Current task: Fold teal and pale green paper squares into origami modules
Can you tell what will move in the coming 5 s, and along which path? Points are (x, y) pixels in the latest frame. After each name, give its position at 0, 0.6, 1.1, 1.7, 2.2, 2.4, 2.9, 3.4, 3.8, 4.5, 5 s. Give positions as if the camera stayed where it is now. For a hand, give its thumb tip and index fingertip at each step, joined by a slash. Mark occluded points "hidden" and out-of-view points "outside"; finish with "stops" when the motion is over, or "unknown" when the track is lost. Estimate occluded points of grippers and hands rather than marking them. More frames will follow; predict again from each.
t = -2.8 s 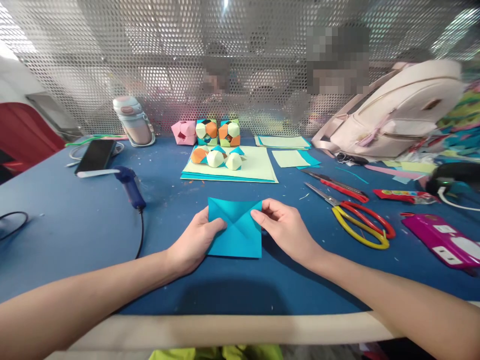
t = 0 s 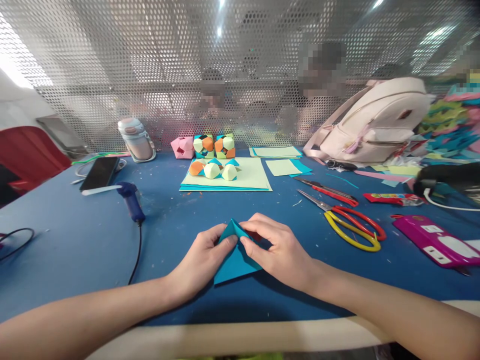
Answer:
teal origami paper square: (236, 255) (237, 256) (240, 258) (240, 265) (238, 262) (238, 263) (236, 264) (234, 263) (234, 263) (236, 266) (238, 266)
left hand: (242, 235)/(241, 245) (239, 234)/(233, 244) (238, 240)/(234, 249) (233, 245)/(240, 248) (234, 245)/(241, 247) (233, 245)/(242, 246) (236, 249)/(240, 244) (233, 247)/(237, 246) (234, 247)/(238, 244) (232, 248)/(236, 251) (227, 255)/(233, 255)
right hand: (245, 238)/(234, 234) (244, 235)/(243, 240) (245, 239)/(245, 244) (247, 244)/(240, 247) (252, 249)/(243, 252) (253, 251)/(244, 253) (252, 253)/(245, 252) (247, 254)/(237, 253) (247, 252)/(235, 252) (243, 249)/(234, 245) (247, 251)/(245, 258)

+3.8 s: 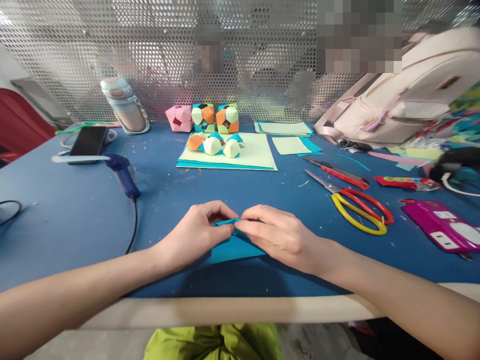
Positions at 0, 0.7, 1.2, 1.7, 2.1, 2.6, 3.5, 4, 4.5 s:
teal origami paper square: (235, 243) (237, 246) (238, 246) (235, 243) (237, 245) (240, 248) (240, 254) (240, 257) (237, 237)
left hand: (235, 227)/(239, 224) (233, 228)/(236, 231) (227, 234)/(233, 235) (226, 231)/(231, 230) (227, 233)/(232, 232) (228, 235)/(234, 234) (234, 239)/(236, 241) (233, 239)/(236, 241) (233, 221)/(229, 225)
right hand: (250, 232)/(236, 232) (244, 229)/(235, 225) (249, 231)/(246, 238) (243, 228)/(235, 230) (244, 230)/(237, 234) (242, 231)/(240, 238) (245, 234)/(242, 243) (247, 233)/(241, 241) (251, 215)/(242, 211)

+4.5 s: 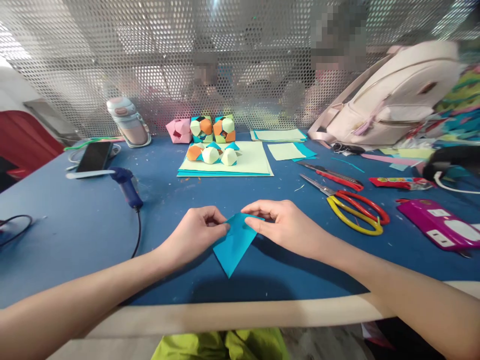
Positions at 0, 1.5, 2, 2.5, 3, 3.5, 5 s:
left hand: (231, 226)/(228, 231) (228, 228)/(218, 226) (230, 228)/(220, 229) (230, 229)/(220, 229) (226, 225)/(216, 226) (228, 226)/(218, 228) (231, 229)/(223, 231)
right hand: (247, 220)/(240, 217) (248, 223)/(238, 229) (245, 219)/(246, 222) (244, 215)/(247, 221) (239, 236)/(230, 216) (247, 223)/(233, 221) (238, 224)/(231, 228)

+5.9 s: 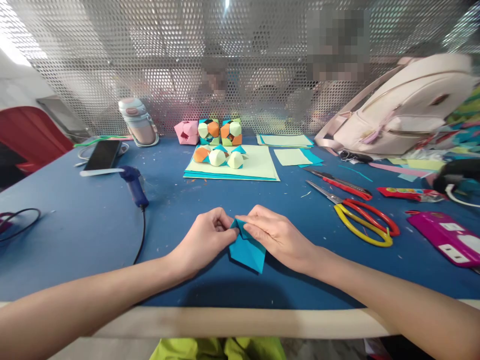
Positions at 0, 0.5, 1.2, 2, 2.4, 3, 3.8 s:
teal origami paper square: (247, 247) (246, 246) (240, 229) (239, 231) stops
left hand: (237, 231)/(228, 233) (237, 230)/(228, 232) (231, 218)/(221, 221) (236, 217)/(223, 220) (236, 218)/(223, 221) (236, 219)/(231, 227) (230, 212)/(236, 220)
right hand: (247, 227)/(230, 223) (244, 226)/(230, 226) (239, 212)/(246, 229) (240, 215)/(247, 231) (240, 218)/(241, 231) (240, 220)/(236, 226) (242, 218)/(234, 222)

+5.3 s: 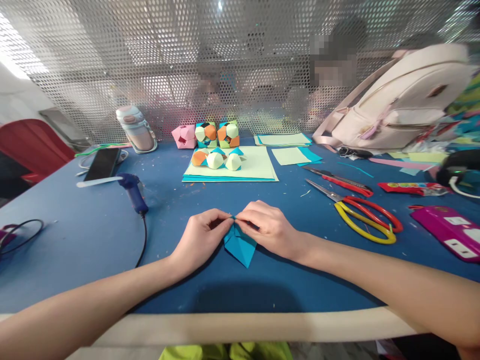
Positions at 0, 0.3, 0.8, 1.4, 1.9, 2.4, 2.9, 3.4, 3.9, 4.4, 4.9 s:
teal origami paper square: (240, 242) (241, 237) (242, 242) (239, 232) (241, 230) (243, 231) (243, 232) (238, 215) (236, 214) (230, 220) (235, 233)
left hand: (233, 219)/(235, 224) (230, 217)/(231, 222) (230, 219)/(236, 217) (224, 213)/(226, 217) (229, 218)/(227, 224) (233, 224)/(223, 230) (236, 226)/(226, 229) (230, 216)/(219, 223) (236, 224)/(229, 214) (237, 222)/(234, 217) (239, 224)/(231, 229)
right hand: (238, 221)/(236, 225) (238, 218)/(235, 219) (241, 224)/(236, 226) (240, 219)/(240, 224) (238, 225)/(236, 222) (239, 225)/(235, 218) (239, 222)/(232, 223) (243, 205)/(239, 193) (240, 221)/(240, 183) (238, 219)/(233, 204) (240, 220)/(237, 221)

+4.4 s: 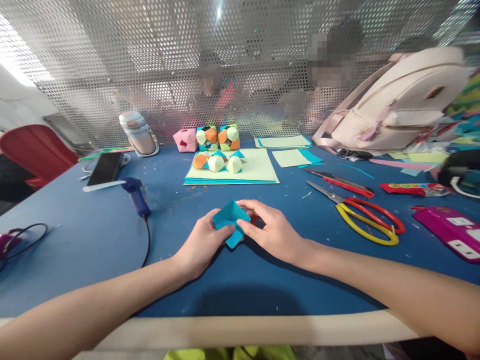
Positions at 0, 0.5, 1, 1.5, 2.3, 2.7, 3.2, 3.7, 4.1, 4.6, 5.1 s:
teal origami paper square: (232, 222) (237, 235) (236, 236) (237, 234) (236, 227) (236, 228) (236, 231) (236, 232) (234, 229) stops
left hand: (239, 224)/(236, 219) (241, 227)/(233, 231) (239, 226)/(241, 228) (237, 218)/(244, 221) (236, 219)/(240, 215) (235, 223)/(240, 215) (235, 227)/(239, 222) (233, 227)/(239, 221) stops
right hand: (240, 221)/(234, 207) (242, 222)/(239, 223) (245, 225)/(234, 226) (247, 223)/(232, 222) (242, 220)/(236, 212) stops

